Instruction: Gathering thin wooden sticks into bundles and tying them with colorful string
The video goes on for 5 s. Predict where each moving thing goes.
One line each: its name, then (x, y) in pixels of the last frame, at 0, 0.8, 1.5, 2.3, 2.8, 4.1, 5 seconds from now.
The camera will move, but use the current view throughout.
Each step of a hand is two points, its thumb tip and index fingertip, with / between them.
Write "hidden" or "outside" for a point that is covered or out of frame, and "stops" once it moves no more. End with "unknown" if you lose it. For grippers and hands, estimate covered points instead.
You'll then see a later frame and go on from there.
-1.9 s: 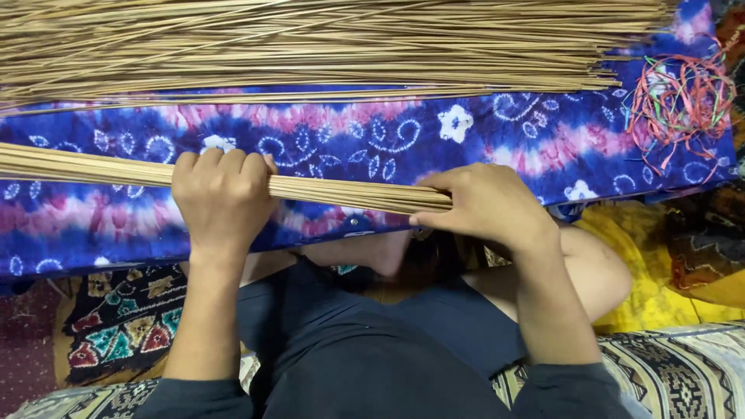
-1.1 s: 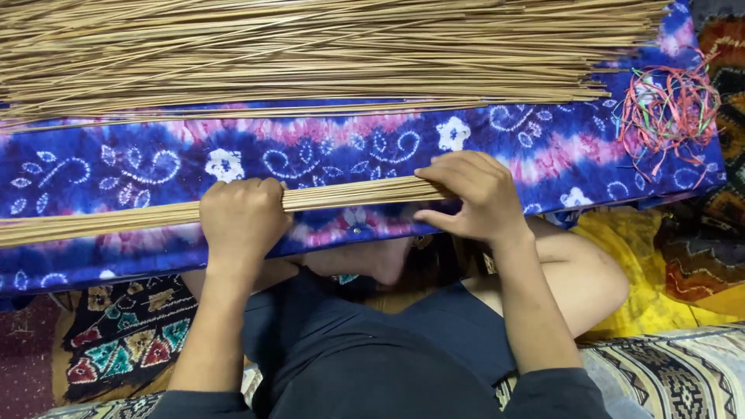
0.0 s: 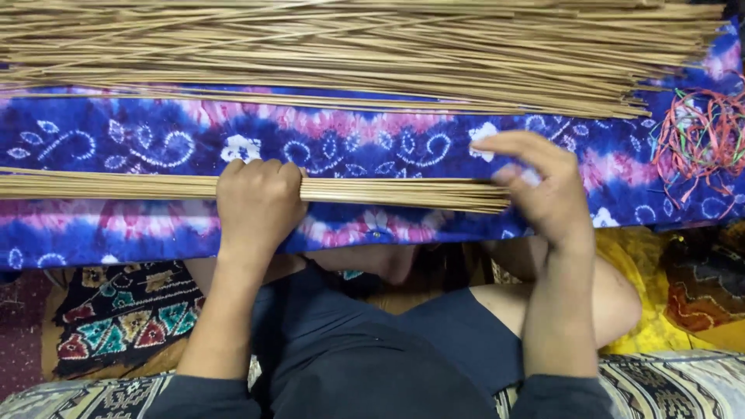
bundle of thin wooden sticks: (312, 189) (332, 183) (328, 185) (335, 185) (340, 185) (332, 193) (384, 193)
left hand: (291, 170)/(287, 187) (350, 191)/(313, 185) (345, 193)/(316, 176) (330, 191)/(326, 158) (349, 198)/(329, 158) (342, 204)/(315, 164) (518, 191)/(513, 184)
right hand: (492, 175)/(479, 145) (461, 190)/(475, 178) (434, 200)/(453, 160) (460, 187)/(459, 151) (505, 169)/(496, 151) (535, 180)/(537, 155) (636, 220)/(645, 206)

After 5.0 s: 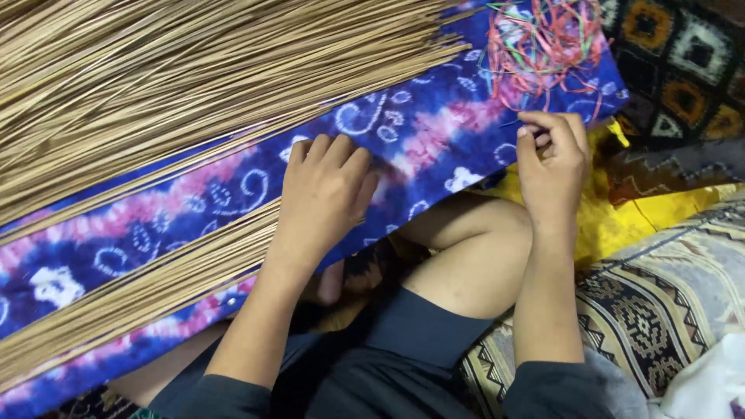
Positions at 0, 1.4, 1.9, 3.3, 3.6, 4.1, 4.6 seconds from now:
tangle of colorful strings: (545, 44) (545, 44) (529, 24) (501, 55) (502, 50) (518, 45) (519, 38)
green string: hidden hidden hidden (422, 133) (389, 128) (321, 123) (278, 125)
left hand: (374, 171)/(361, 170) (380, 172)/(374, 161) (376, 172)/(370, 159) (402, 138)/(408, 141) (337, 143)/(348, 123) (217, 155)/(229, 145) (187, 168)/(186, 146)
right hand: (520, 134)/(517, 117) (553, 83)/(538, 76) (504, 48)/(512, 33) (412, 140)/(405, 125) (433, 109)/(428, 108) (484, 84)/(481, 80) (513, 78)/(507, 44)

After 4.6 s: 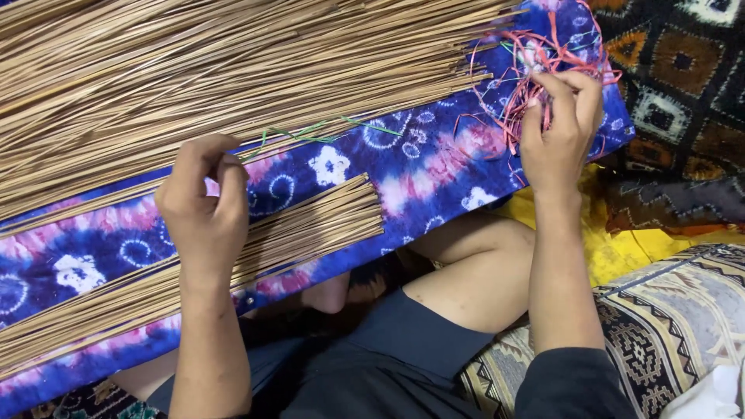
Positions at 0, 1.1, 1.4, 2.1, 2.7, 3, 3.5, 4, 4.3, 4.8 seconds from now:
green string: (320, 132) (352, 143) (372, 145) (554, 88) (524, 101) (521, 102) (519, 95) (527, 94) (530, 82) (535, 75)
pink string: hidden hidden hidden hidden (479, 124) (485, 135) (428, 181) (435, 209) (442, 188) (442, 189)
left hand: (231, 164)/(236, 144) (226, 147)/(229, 129) (286, 156)/(297, 150) (390, 176)/(385, 169) (489, 175)/(486, 151) (469, 157)/(466, 152) (389, 150)/(382, 150) (490, 154)/(486, 151) (445, 122)/(448, 98) (467, 102)/(462, 100)
right hand: (536, 108)/(535, 76) (453, 134)/(437, 147) (433, 159)/(433, 163) (551, 96)/(561, 70) (516, 125)/(526, 105) (514, 121)/(525, 104) (512, 122)/(516, 112) (514, 122)/(529, 103) (521, 118)/(540, 92) (494, 129)/(498, 114)

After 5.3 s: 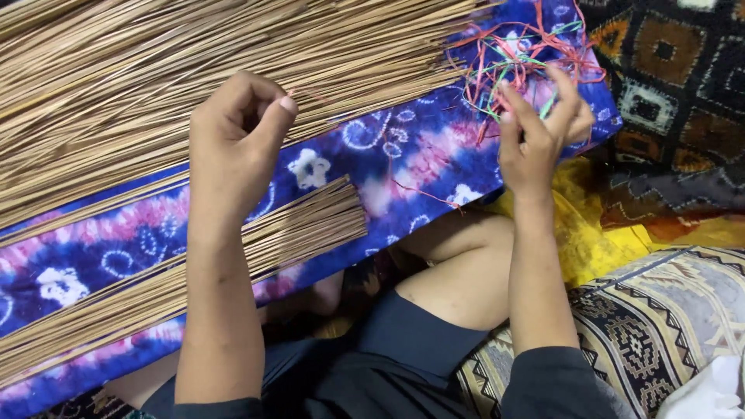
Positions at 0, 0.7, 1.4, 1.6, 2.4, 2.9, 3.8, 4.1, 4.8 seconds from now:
bundle of thin wooden sticks: (175, 285) (175, 285) (175, 285) (175, 285) (175, 285) (175, 285) (184, 272) (185, 270) (181, 264)
tangle of colorful strings: (524, 64) (487, 74) stops
pink string: (390, 169) (263, 178) (172, 243) (175, 245) (219, 267) (190, 274) (209, 274) (209, 272) (201, 268)
left hand: (290, 106)/(288, 113) (202, 191)/(210, 196) (2, 262)/(16, 265) (6, 267)/(19, 269) (205, 275)/(209, 266) (174, 259)/(177, 255) (203, 249)/(137, 219) (207, 248)/(191, 247) (189, 255)/(181, 249)
right hand: (506, 100)/(500, 85) (340, 189)/(336, 147) (317, 189)/(318, 198) (313, 186)/(313, 195) (263, 261)/(255, 262) (255, 283)/(246, 279) (299, 239)/(287, 206) (306, 238)/(301, 209) (303, 241)/(299, 215)

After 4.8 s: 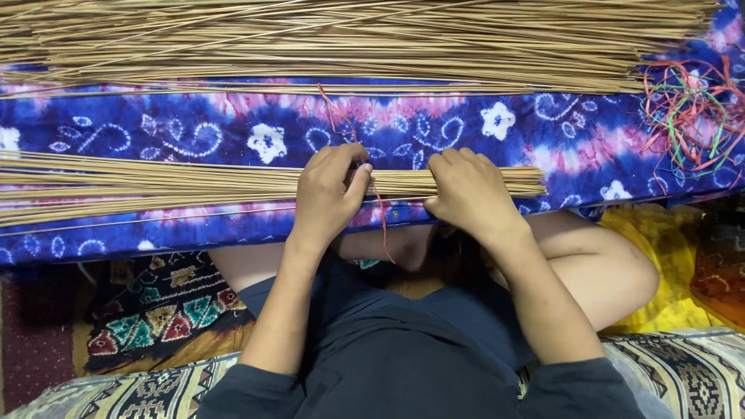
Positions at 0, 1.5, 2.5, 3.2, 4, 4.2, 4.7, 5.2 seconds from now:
bundle of thin wooden sticks: (283, 184) (281, 192) (294, 171) (291, 158) (285, 168) (284, 175) stops
pink string: (372, 182) (372, 186) (393, 173) (396, 165) (398, 169) (405, 175) (411, 139) (379, 177)
left hand: (367, 167)/(366, 158) (379, 190)/(372, 160) (390, 175)/(398, 146) (386, 154)/(398, 134) (377, 171)/(382, 153) (386, 165)/(383, 165) (403, 154)/(408, 160) (398, 147)/(395, 167)
right hand: (433, 201)/(443, 177) (433, 220)/(436, 187) (455, 162)/(458, 143) (410, 190)/(408, 184) (451, 188)/(448, 192) (442, 180)/(444, 187) (422, 144)/(414, 160) (472, 152)/(474, 120)

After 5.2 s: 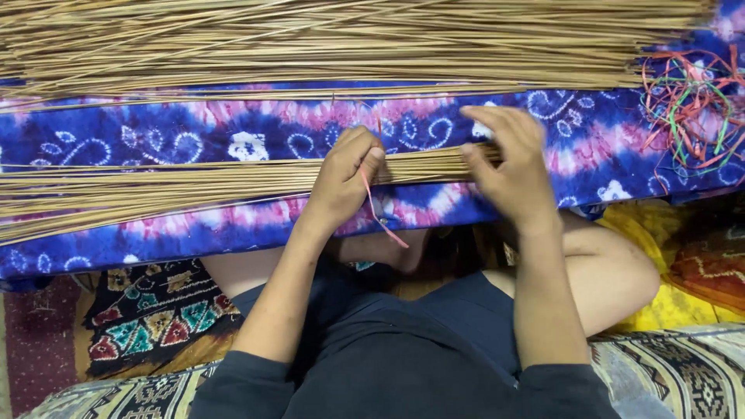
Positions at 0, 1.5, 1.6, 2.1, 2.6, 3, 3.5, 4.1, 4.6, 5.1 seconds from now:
bundle of thin wooden sticks: (270, 178) (284, 175) (282, 174) (290, 178) (285, 176) (287, 178) (288, 180) (284, 174) (283, 176) (281, 181)
pink string: (365, 177) (375, 150) (363, 128) (340, 132) (346, 126) (367, 108) (370, 138) (366, 140) (372, 119) (385, 119)
left hand: (383, 145)/(382, 166) (381, 133)/(383, 163) (375, 126)/(382, 159) (362, 119)/(370, 150) (364, 116)/(373, 147) (386, 123)/(386, 151) (377, 133)/(379, 165) (374, 124)/(375, 152) (378, 126)/(381, 154) (386, 131)/(388, 152)
right hand: (460, 149)/(462, 115) (473, 173)/(468, 150) (470, 174)/(468, 148) (576, 133)/(531, 92) (485, 161)/(471, 138) (490, 153)/(473, 149) (580, 134)/(536, 99) (571, 142)/(546, 99) (501, 152)/(497, 109) (472, 178)/(462, 153)

